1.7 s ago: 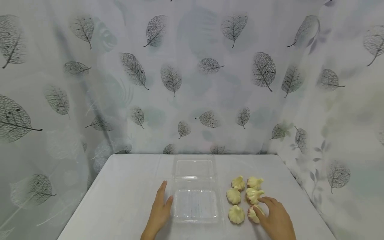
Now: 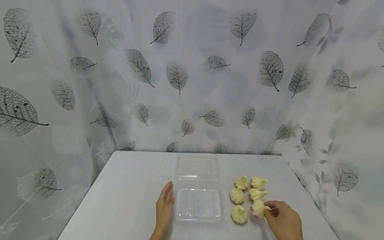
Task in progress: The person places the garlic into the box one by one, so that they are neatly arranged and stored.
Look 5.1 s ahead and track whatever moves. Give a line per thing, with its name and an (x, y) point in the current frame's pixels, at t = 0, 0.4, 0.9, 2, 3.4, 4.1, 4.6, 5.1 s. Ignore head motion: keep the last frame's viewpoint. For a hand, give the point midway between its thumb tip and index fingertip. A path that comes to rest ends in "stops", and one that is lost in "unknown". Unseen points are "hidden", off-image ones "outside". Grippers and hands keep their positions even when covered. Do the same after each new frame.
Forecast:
white garlic bulb: (259, 209) (255, 204) (251, 199) (235, 193) (218, 189) (215, 189) stops
right hand: (266, 208) (264, 204) (259, 199) (242, 192) (226, 186) (223, 186) (221, 185) (219, 186)

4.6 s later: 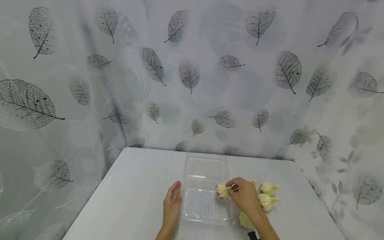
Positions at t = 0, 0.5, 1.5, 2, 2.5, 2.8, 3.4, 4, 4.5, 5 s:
right hand: (230, 188) (228, 188) (227, 189) (229, 187) (231, 186) (233, 186) (240, 192) (249, 203) (249, 211) (250, 213)

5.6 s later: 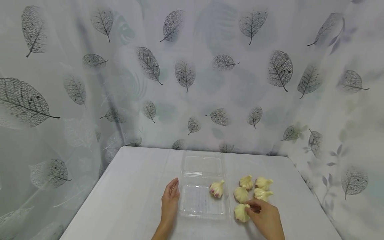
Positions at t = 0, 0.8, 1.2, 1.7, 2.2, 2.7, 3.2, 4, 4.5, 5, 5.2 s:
white garlic bulb: (242, 213) (241, 204) (237, 199) (234, 192) (228, 187) (221, 187) (215, 186) (207, 186) (203, 186) stops
right hand: (248, 207) (248, 198) (245, 194) (241, 187) (234, 182) (226, 182) (220, 181) (211, 181) (208, 182) stops

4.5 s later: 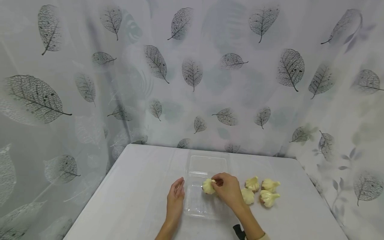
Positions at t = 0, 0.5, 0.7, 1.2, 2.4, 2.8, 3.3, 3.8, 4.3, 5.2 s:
right hand: (214, 182) (212, 182) (212, 183) (211, 183) (212, 185) (215, 186) (222, 183) (231, 182) (242, 183) (263, 188)

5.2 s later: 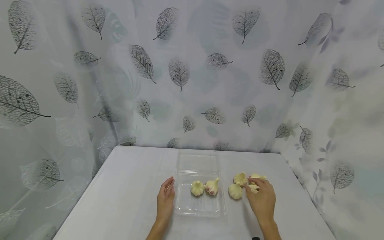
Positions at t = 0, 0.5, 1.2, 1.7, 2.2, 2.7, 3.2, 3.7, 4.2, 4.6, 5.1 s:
white garlic bulb: (254, 189) (254, 189) (256, 191) (256, 192) (255, 191) (255, 187) (255, 183) (252, 182) (247, 181) (242, 179) (235, 178)
right hand: (250, 184) (258, 187) (264, 186) (264, 187) (263, 187) (264, 184) (264, 181) (261, 179) (257, 176) (252, 175) (245, 174)

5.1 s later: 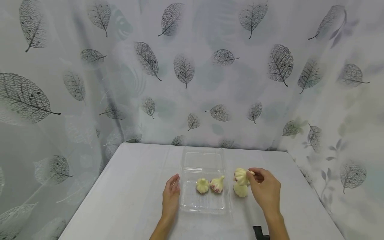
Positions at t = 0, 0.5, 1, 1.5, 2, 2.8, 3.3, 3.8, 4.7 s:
white garlic bulb: (241, 177) (235, 177) (230, 175) (224, 175) (219, 175) (209, 175) (203, 177) (197, 178) (189, 182)
right hand: (251, 173) (245, 173) (238, 171) (232, 170) (227, 170) (215, 171) (208, 172) (201, 174) (193, 178)

